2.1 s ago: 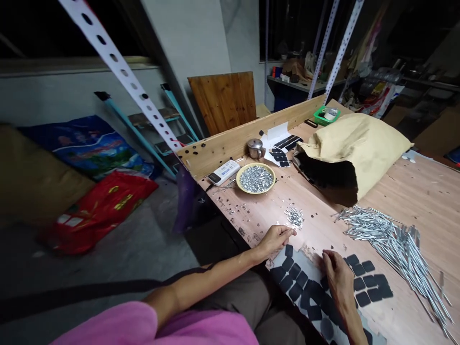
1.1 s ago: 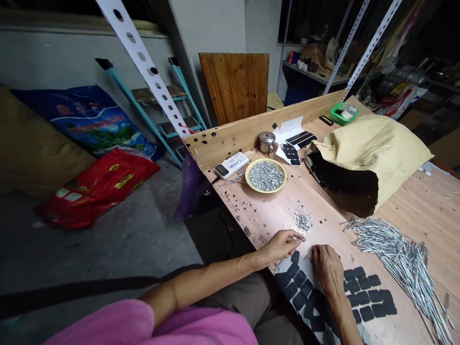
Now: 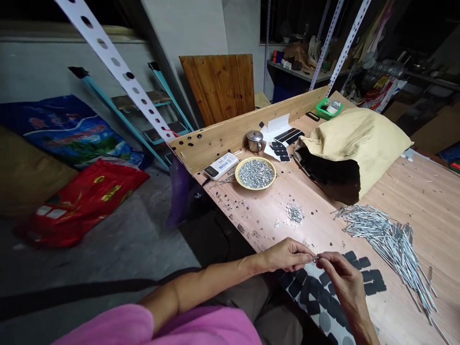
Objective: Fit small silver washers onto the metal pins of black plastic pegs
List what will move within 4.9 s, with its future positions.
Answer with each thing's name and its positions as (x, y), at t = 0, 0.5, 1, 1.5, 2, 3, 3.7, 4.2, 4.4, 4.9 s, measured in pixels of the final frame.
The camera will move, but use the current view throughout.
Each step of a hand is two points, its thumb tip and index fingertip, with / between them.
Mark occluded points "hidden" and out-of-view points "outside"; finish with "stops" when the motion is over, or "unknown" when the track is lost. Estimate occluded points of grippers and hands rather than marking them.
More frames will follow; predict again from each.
thin metal pin: (316, 257) (298, 234) (290, 227) (287, 221) (297, 227) (311, 257) (313, 267) (314, 267) (320, 265) (324, 266)
left hand: (316, 259)/(319, 263) (301, 233)/(302, 237) (293, 225)/(293, 232) (287, 219)/(289, 225) (299, 227)/(301, 230) (307, 259)/(315, 259) (316, 268)/(315, 276) (315, 273)/(321, 277) (316, 267)/(321, 269) (321, 267)/(324, 273)
right hand: (320, 260)/(316, 263) (318, 252)/(315, 252) (320, 207)/(316, 207) (309, 219)/(302, 218) (309, 223)/(309, 224) (315, 261)/(311, 257) (321, 270)/(316, 269) (318, 267)/(318, 281) (323, 265)/(321, 269) (333, 267)/(325, 276)

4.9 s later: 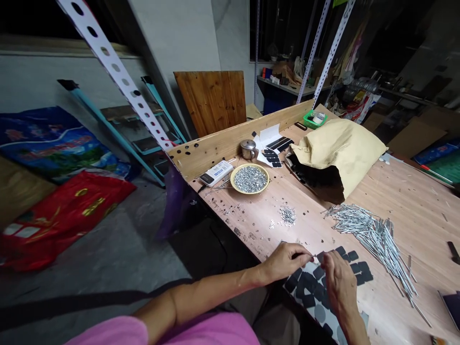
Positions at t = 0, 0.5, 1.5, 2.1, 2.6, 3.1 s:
thin metal pin: (316, 257) (321, 258) hidden (339, 265) (325, 217) (327, 217)
left hand: (313, 257)/(316, 263) (326, 253)/(328, 255) (283, 248)/(284, 234) (283, 248)/(284, 234) (323, 235)/(325, 220) (322, 234)/(325, 223)
right hand: (323, 255)/(317, 267) (321, 264)/(312, 265) (352, 274)/(347, 279) (342, 274)/(341, 281) outside (382, 284)/(383, 273)

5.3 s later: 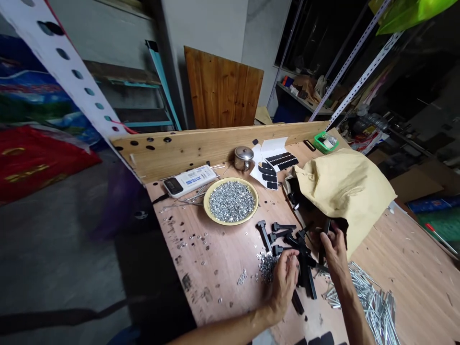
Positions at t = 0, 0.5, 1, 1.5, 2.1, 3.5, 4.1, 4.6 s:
bunch of black plastic pegs: (325, 240) (321, 276) (313, 281) (305, 263) (303, 267) (286, 275) (304, 269) (309, 279)
right hand: (323, 231)/(330, 220) (327, 275)/(327, 266) (310, 311)/(303, 300) (320, 300)/(317, 290) (318, 286)/(316, 281) (302, 305)/(304, 295) (332, 294)/(321, 287) (350, 300)/(354, 293)

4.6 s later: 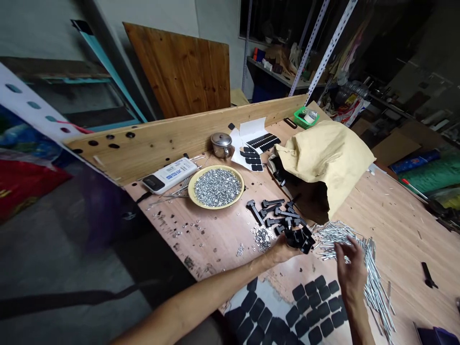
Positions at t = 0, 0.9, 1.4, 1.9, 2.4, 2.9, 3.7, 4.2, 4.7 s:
bunch of black plastic pegs: (299, 239) (299, 248) (298, 253) (295, 246) (294, 238) (296, 243) (293, 239) (293, 241) (304, 253)
right hand: (334, 246)/(337, 241) (318, 248)/(310, 253) (347, 251)/(356, 248) (322, 245)/(317, 239) (310, 235)/(304, 234) (334, 257)/(340, 255) (313, 240)/(306, 239) (324, 235)/(326, 227) (327, 259)/(333, 252)

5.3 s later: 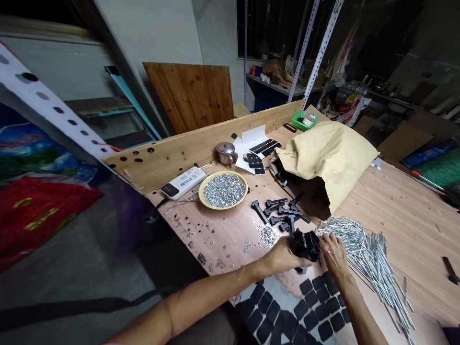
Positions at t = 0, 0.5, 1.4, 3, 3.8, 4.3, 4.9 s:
bunch of black plastic pegs: (305, 245) (301, 239) (307, 242) (309, 251) (297, 243) (300, 227) (298, 226)
black plastic peg: hidden hidden hidden hidden (269, 225) (268, 229) (244, 217)
thin metal pin: hidden hidden hidden hidden (267, 258) (267, 263) (254, 255)
left hand: (312, 262)/(312, 250) (311, 262)/(308, 252) (317, 265)/(317, 246) (315, 265)/(313, 250) (285, 231)/(281, 233) (284, 225)/(284, 223) (259, 209)/(263, 219)
right hand: (323, 241)/(316, 242) (342, 223)/(336, 218) (346, 243)/(353, 218) (303, 249)/(309, 238) (294, 248)/(297, 251) (290, 231)/(298, 226) (291, 220)/(314, 214)

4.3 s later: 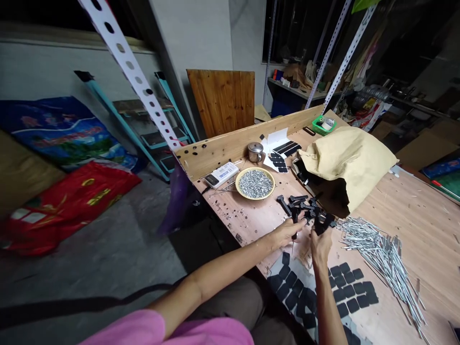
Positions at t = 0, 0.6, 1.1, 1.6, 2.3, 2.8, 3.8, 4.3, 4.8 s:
black plastic peg: (295, 220) (278, 207) (274, 229) (300, 246) (311, 229) stops
thin metal pin: (293, 248) (285, 239) (293, 253) (283, 246) (276, 237) (287, 240) (296, 252) (296, 253) (273, 233)
left hand: (309, 218)/(307, 217) (291, 201)/(292, 211) (291, 229)/(294, 241) (279, 250)/(284, 253) (281, 237)/(278, 239) (290, 241)/(291, 244) (292, 255)/(299, 254) (294, 251)/(296, 254) (276, 233)/(277, 236)
right hand: (311, 225)/(317, 222) (314, 215)/(333, 212) (300, 258)/(297, 255) (300, 253)/(302, 249) (296, 234)/(294, 235) (295, 237)/(300, 237) (297, 254)/(296, 252) (301, 256)/(298, 254) (293, 242)/(292, 242)

